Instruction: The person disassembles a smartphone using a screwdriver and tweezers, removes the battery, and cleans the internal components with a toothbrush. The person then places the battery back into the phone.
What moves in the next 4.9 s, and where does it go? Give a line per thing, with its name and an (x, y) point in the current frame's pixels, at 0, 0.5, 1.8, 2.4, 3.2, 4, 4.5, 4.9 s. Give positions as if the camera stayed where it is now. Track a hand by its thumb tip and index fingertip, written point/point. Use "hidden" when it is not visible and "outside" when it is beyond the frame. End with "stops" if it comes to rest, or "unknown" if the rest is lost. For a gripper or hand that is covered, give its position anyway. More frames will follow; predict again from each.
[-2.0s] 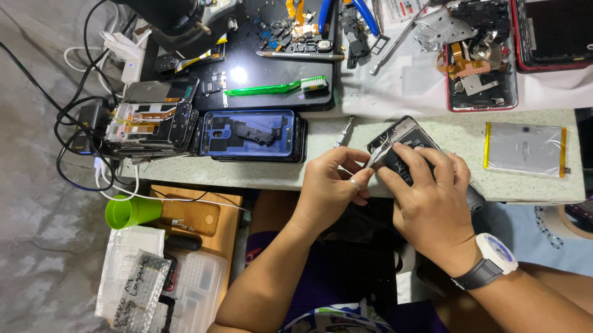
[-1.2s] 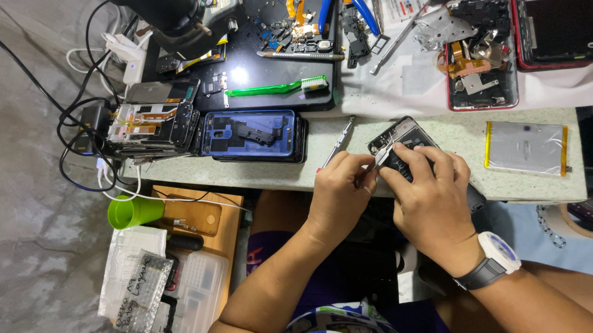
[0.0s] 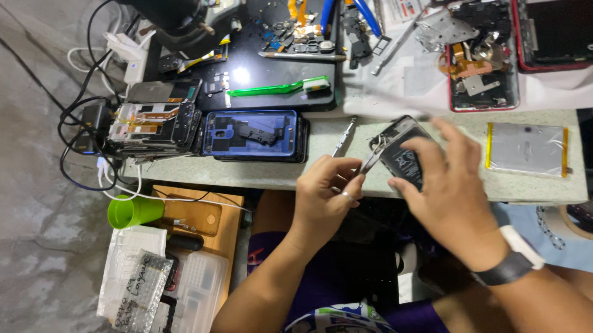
opened black smartphone: (414, 157) (410, 143) (480, 24) (454, 36) (530, 6) (531, 15) (513, 18) (476, 30)
curved metal tweezers: (369, 163) (326, 170) (368, 138) (377, 131) (391, 120) (396, 122) (391, 113) (377, 111)
left hand: (362, 178)/(361, 165) (317, 165)/(314, 153) (330, 93)/(377, 87) (322, 100)/(365, 103) (395, 133)/(388, 109) (390, 141)/(400, 106) (384, 131)/(389, 102) (368, 129)/(372, 104)
right hand: (393, 183)/(408, 144) (393, 169)/(400, 102) (471, 48)/(489, 12) (443, 68)/(447, 36) (504, 40)/(492, 30) (471, 94)/(487, 35) (462, 104)/(474, 41) (445, 105)/(449, 42)

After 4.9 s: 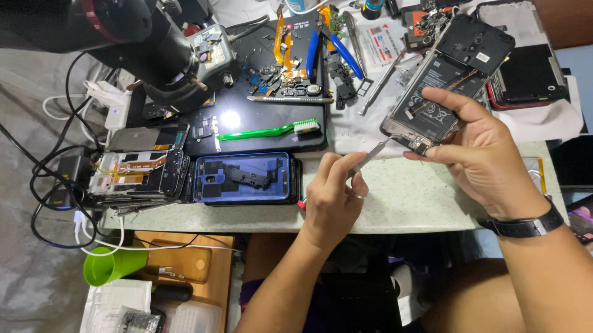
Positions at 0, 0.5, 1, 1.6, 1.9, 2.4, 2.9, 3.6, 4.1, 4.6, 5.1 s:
opened black smartphone: (448, 85) (453, 84) (454, 81) (456, 81) (461, 79) (458, 82) (449, 86) (443, 89) (438, 94) stops
curved metal tweezers: (367, 157) (373, 152) (373, 154) (374, 155) (373, 155) (376, 156) (375, 159) (379, 157) (376, 155) (383, 158) (381, 157)
left hand: (358, 173)/(362, 151) (357, 173)/(364, 152) (354, 176)/(362, 155) (356, 174)/(364, 154) (357, 174)/(364, 154) (358, 175)/(366, 155) (358, 178)/(368, 157) stops
right hand: (428, 149)/(424, 94) (431, 146)/(428, 93) (431, 150)/(426, 97) (433, 151)/(428, 98) (434, 152)/(430, 97) (435, 155)/(428, 102) (438, 159)/(425, 100) (440, 158)/(422, 99) (446, 146)/(427, 92) (446, 140)/(427, 90) (442, 142)/(422, 90)

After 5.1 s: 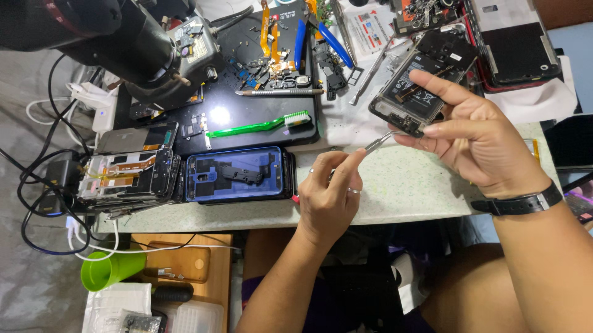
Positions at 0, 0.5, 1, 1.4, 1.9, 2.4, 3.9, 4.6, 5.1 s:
opened black smartphone: (424, 81) (437, 68) (440, 67) (439, 68) (436, 69) (431, 72) (430, 79) (436, 83) (447, 67)
right hand: (431, 130)/(410, 76) (422, 137)/(414, 74) (421, 139)/(412, 79) (420, 140)/(411, 81) (423, 143)/(408, 87) (430, 148)/(407, 91) (432, 144)/(410, 88) (462, 120)/(430, 80) (435, 130)/(430, 66)

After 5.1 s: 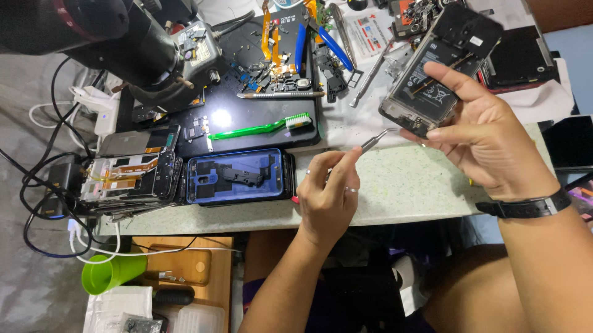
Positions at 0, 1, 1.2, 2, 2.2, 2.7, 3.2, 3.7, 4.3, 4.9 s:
opened black smartphone: (441, 71) (438, 133) (445, 128) (474, 103) (469, 103) (447, 106) (464, 101) (463, 99) (465, 94) (468, 90)
curved metal tweezers: (367, 145) (355, 145) (355, 148) (367, 138) (364, 139) (356, 132) (364, 134) (362, 155) (357, 155) (371, 158)
left hand: (351, 163)/(355, 146) (345, 163)/(342, 149) (345, 163)/(341, 152) (345, 169)/(358, 145) (344, 168)/(353, 142) (345, 159)/(347, 136) (348, 162)/(355, 140) (358, 167)/(354, 150) (355, 166)/(349, 151) (365, 175)/(367, 159)
right hand: (431, 133)/(425, 71) (391, 165)/(408, 126) (399, 158)/(418, 118) (412, 133)/(443, 93) (413, 131)/(442, 91) (395, 142)/(417, 99) (417, 135)/(426, 98) (403, 132)/(419, 106) (400, 136)/(419, 99) (398, 135)/(419, 97)

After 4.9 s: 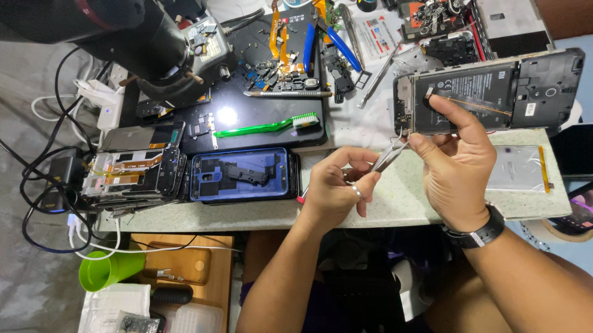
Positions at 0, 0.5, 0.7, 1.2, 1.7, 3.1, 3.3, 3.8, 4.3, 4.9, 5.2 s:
opened black smartphone: (485, 95) (483, 96) (481, 94) (472, 98) (465, 102) (481, 94) stops

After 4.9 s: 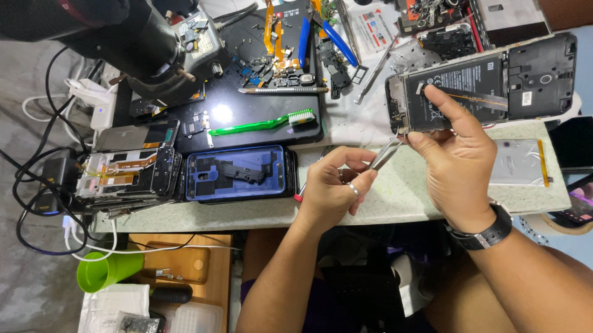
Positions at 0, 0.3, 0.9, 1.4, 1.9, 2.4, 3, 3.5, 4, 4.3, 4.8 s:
opened black smartphone: (480, 86) (479, 87) (477, 88) (470, 97) (458, 106) (453, 109) (464, 102) (456, 108) (526, 70) (524, 64) (498, 78)
curved metal tweezers: (382, 157) (383, 156) (381, 159) (380, 165) (380, 167) (381, 166) (379, 164) (380, 163) (392, 168) (407, 170) (395, 150)
left hand: (373, 176)/(374, 161) (376, 177)/(376, 162) (373, 177)/(375, 162) (376, 177)/(376, 159) (376, 177)/(376, 159) (378, 177)/(376, 159) (376, 175)/(374, 159) (376, 174)/(374, 156) (384, 181)/(388, 165) (385, 186)/(396, 167) (384, 171)/(384, 156)
right hand: (408, 134)/(427, 89) (407, 135)/(427, 91) (407, 137)/(426, 93) (409, 139)/(429, 93) (411, 138)/(428, 93) (413, 139)/(428, 97) (411, 136)/(429, 92) (413, 137)/(429, 95) (454, 103)/(482, 56) (443, 108)/(471, 57) (436, 123)/(456, 76)

